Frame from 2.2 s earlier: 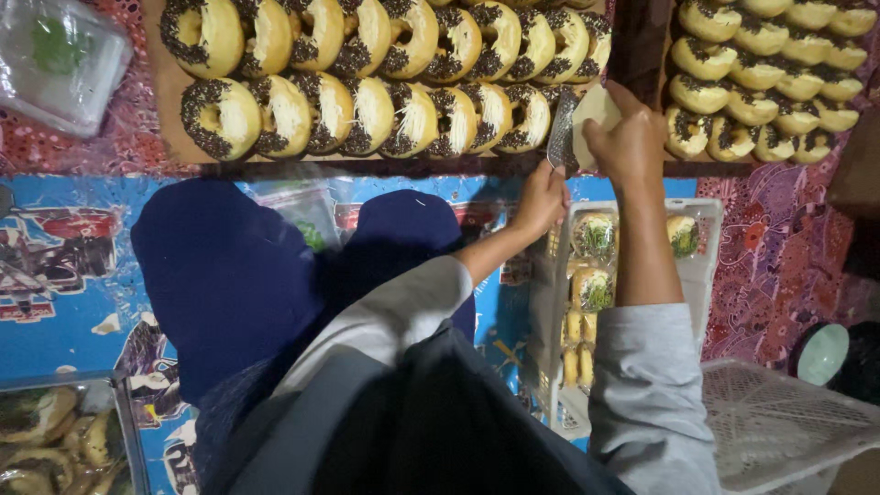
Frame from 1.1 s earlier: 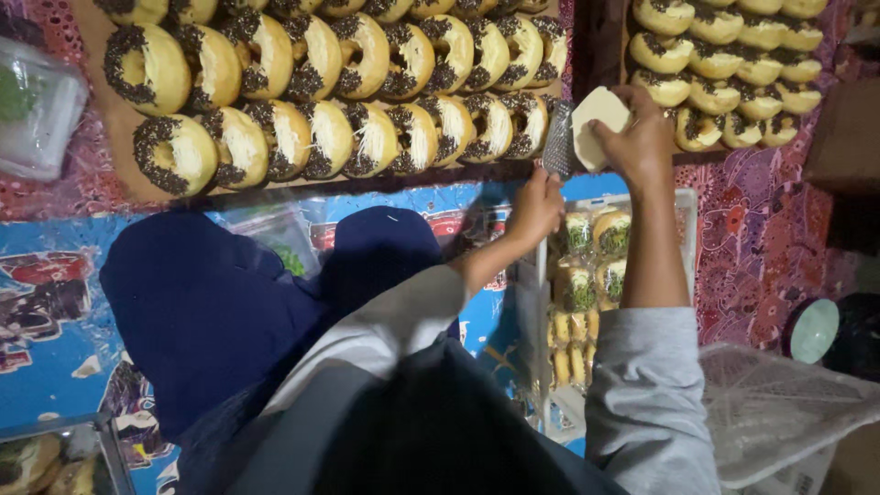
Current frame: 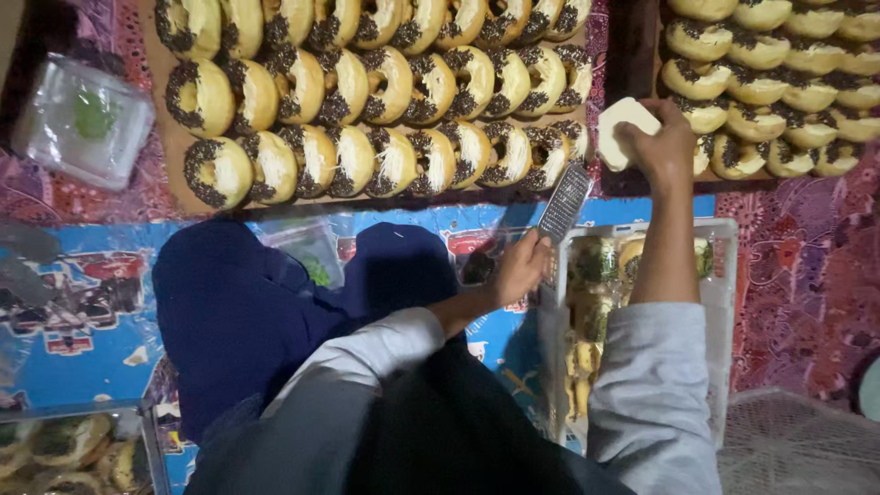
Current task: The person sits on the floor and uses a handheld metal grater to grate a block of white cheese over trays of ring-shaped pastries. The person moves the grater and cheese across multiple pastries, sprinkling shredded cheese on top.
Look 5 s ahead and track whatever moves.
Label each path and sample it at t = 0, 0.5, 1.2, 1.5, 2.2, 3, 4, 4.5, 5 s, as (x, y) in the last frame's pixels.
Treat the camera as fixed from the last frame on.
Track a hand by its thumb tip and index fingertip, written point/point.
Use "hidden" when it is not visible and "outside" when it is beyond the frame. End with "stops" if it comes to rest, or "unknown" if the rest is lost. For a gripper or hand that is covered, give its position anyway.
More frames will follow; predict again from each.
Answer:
handheld metal grater: (564, 203) (595, 181) (249, 164) (128, 174) (184, 126) (210, 128) (254, 107) (271, 136) (297, 119)
block of white cheese: (626, 132) (673, 174) (325, 193) (204, 173) (129, 110) (177, 109) (236, 93) (261, 87) (293, 83)
left hand: (550, 241)/(548, 248) (547, 209)/(549, 191) (262, 224)/(287, 218) (146, 220)/(175, 211) (204, 165)/(217, 169) (227, 167)/(239, 172) (271, 150)/(283, 160) (283, 170)/(293, 186) (307, 160)/(319, 164)
right hand: (619, 132)/(638, 111) (679, 178)/(691, 165) (313, 212)/(334, 165) (181, 182)/(205, 130) (123, 117)/(117, 71) (162, 112)/(166, 62) (221, 94)/(231, 50) (248, 80)/(254, 46) (278, 79)/(292, 37)

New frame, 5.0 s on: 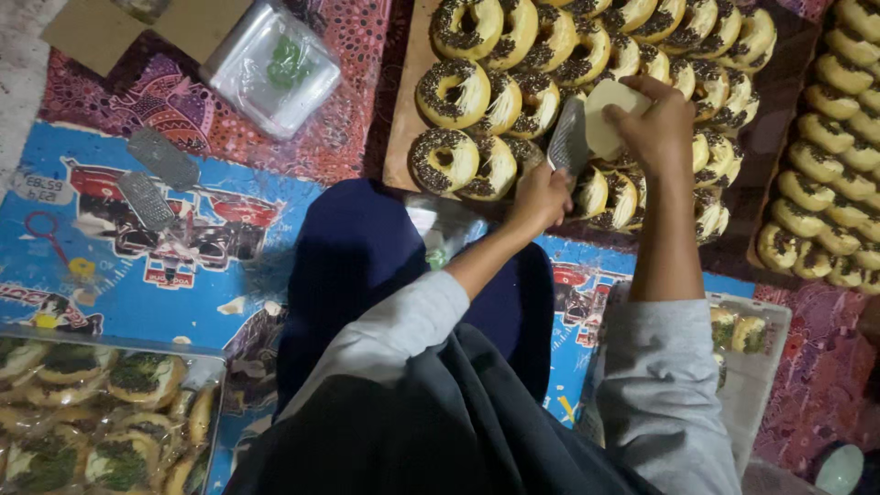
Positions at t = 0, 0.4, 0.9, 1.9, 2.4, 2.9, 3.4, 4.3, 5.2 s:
handheld metal grater: (568, 138) (564, 138) (592, 171) (609, 189) (622, 172) (615, 216) (655, 170) (667, 177) (685, 201)
block of white cheese: (613, 117) (592, 119) (649, 128) (677, 145) (657, 160) (696, 168) (693, 177) (715, 179) (740, 185)
left hand: (563, 173)/(565, 178) (570, 168)/(564, 184) (581, 209)/(583, 211) (599, 223)/(603, 228) (619, 210)/(623, 211) (604, 250)/(605, 256) (652, 203)/(652, 212) (665, 214)/(664, 220) (674, 237)/(673, 240)
right hand: (612, 111)/(630, 83) (593, 114)/(608, 90) (648, 120)/(665, 92) (675, 140)/(691, 114) (657, 156)/(671, 133) (696, 163)/(705, 143) (691, 170)/(707, 145) (713, 174)/(728, 151) (740, 181)/(752, 156)

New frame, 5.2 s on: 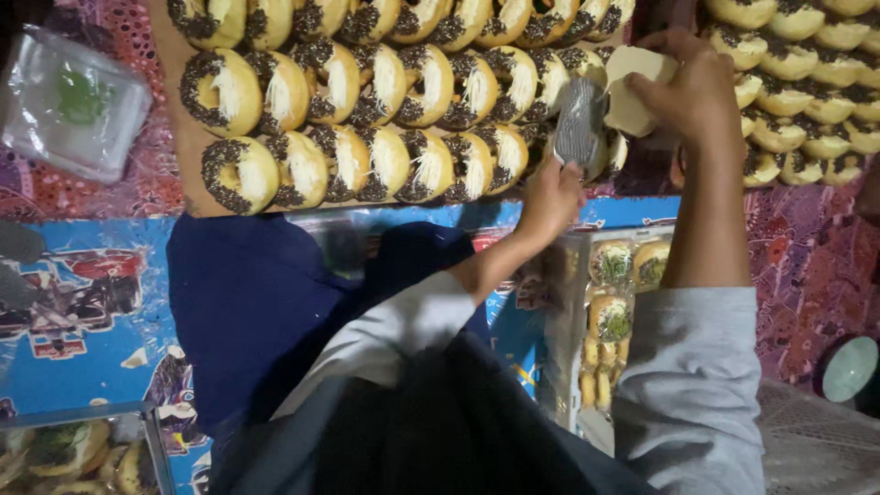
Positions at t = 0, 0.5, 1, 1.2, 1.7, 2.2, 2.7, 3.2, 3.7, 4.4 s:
handheld metal grater: (579, 125) (577, 122) (604, 133) (610, 114) (602, 128) (565, 149) (374, 84) (214, 20) (213, 39) (267, 10)
block of white cheese: (637, 89) (606, 91) (661, 94) (654, 106) (630, 100) (674, 107) (446, 112) outside outside outside
left hand: (574, 173)/(576, 177) (582, 165)/(580, 173) (595, 184)/(591, 197) (612, 149)/(607, 164) (603, 157)/(596, 163) (557, 203)/(563, 211) (407, 138)/(414, 138) (240, 75)/(262, 86) (246, 85)/(260, 88) (295, 65)/(308, 62)
right hand: (633, 84)/(645, 46) (606, 82)/(618, 50) (661, 90)/(672, 60) (653, 99)/(665, 71) (628, 90)/(639, 68) (658, 110)/(676, 73) (429, 129)/(449, 97) outside outside outside

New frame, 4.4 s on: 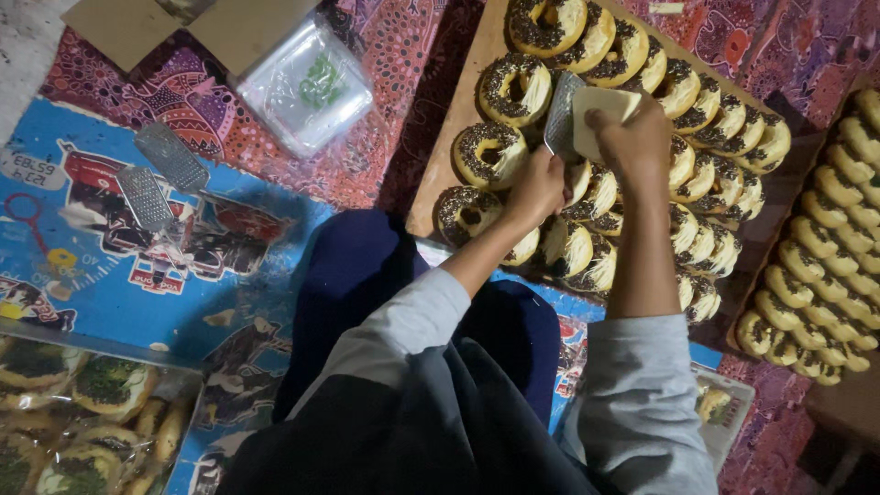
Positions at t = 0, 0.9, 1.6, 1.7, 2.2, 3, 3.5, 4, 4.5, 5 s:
handheld metal grater: (562, 115) (589, 127) (586, 186) (601, 173) (611, 153) (629, 164) (624, 224) (652, 181) (648, 245) (665, 192)
block of white cheese: (604, 121) (639, 128) (650, 126) (665, 134) (647, 145) (670, 171) (686, 167) (688, 190) (712, 182) (701, 196)
left hand: (561, 159)/(568, 160) (586, 170)/(589, 175) (579, 224)/(582, 230) (591, 213)/(595, 221) (614, 195)/(616, 201) (629, 200)/(629, 208) (612, 259)/(615, 265) (649, 217)/(650, 225) (639, 278)/(640, 283) (666, 226)/(664, 233)
right hand: (595, 115)/(613, 99) (629, 122)/(645, 108) (640, 123)/(655, 110) (655, 133)/(668, 120) (643, 141)/(659, 132) (664, 166)/(678, 159) (685, 161)/(689, 159) (687, 186)/(700, 178) (711, 177)/(718, 169) (698, 192)/(706, 190)

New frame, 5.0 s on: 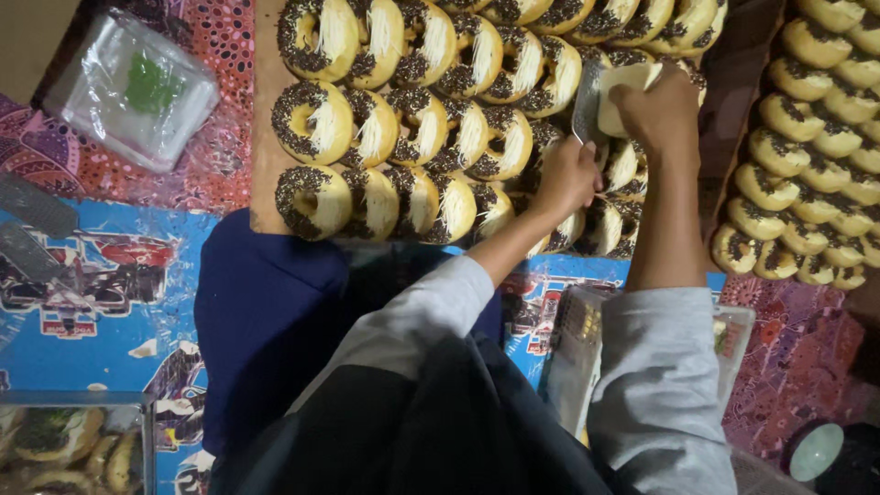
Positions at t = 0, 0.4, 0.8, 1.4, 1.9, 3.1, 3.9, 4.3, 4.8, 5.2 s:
handheld metal grater: (587, 102) (583, 230) (630, 106) (624, 174) (651, 100) (671, 115) (595, 225) (399, 17) outside outside
block of white cheese: (626, 98) (643, 90) (685, 103) (686, 92) (692, 101) (704, 107) (767, 98) outside outside outside
left hand: (595, 145)/(597, 154) (574, 261)/(572, 276) (627, 150)/(628, 164) (617, 217)/(619, 223) (655, 144)/(650, 160) (672, 156)/(666, 171) (567, 268)/(573, 275) (409, 92)/(427, 104) outside (351, 61)/(365, 68)
right hand: (618, 94)/(634, 88) (636, 84)/(650, 71) (678, 97)/(686, 89) (680, 83)/(689, 74) (686, 97)/(695, 91) (703, 102)/(707, 96) (758, 90)/(762, 81) outside outside outside

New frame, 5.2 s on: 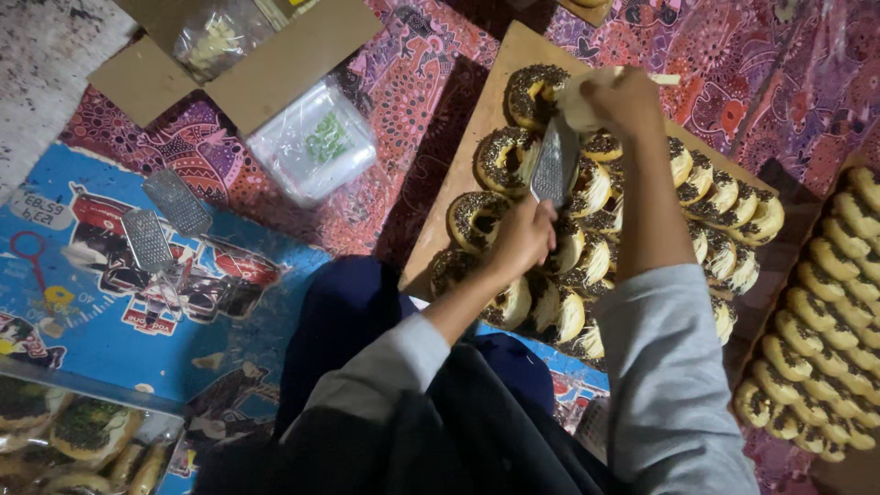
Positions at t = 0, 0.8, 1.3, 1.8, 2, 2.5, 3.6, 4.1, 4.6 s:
handheld metal grater: (554, 162) (574, 148) (614, 154) (613, 181) (618, 201) (633, 170) (648, 203) (677, 224) (674, 214)
block of white cheese: (586, 98) (605, 124) (666, 141) (642, 140) (681, 140) (662, 165) (671, 186) (736, 201) (692, 203)
left hand: (549, 205)/(553, 211) (581, 190)/(583, 198) (610, 194)/(613, 202) (611, 219)/(610, 231) (611, 243)/(614, 252) (637, 204)/(633, 216) (650, 239)/(645, 251) (662, 257)/(662, 266) (672, 248)/(669, 260)
right hand: (589, 87)/(610, 89) (607, 108)/(632, 108) (662, 130)/(686, 126) (647, 127)/(666, 132) (680, 132)/(695, 136) (666, 152)/(683, 152) (677, 172)/(692, 175) (740, 190)/(748, 186) (701, 188)/(715, 198)

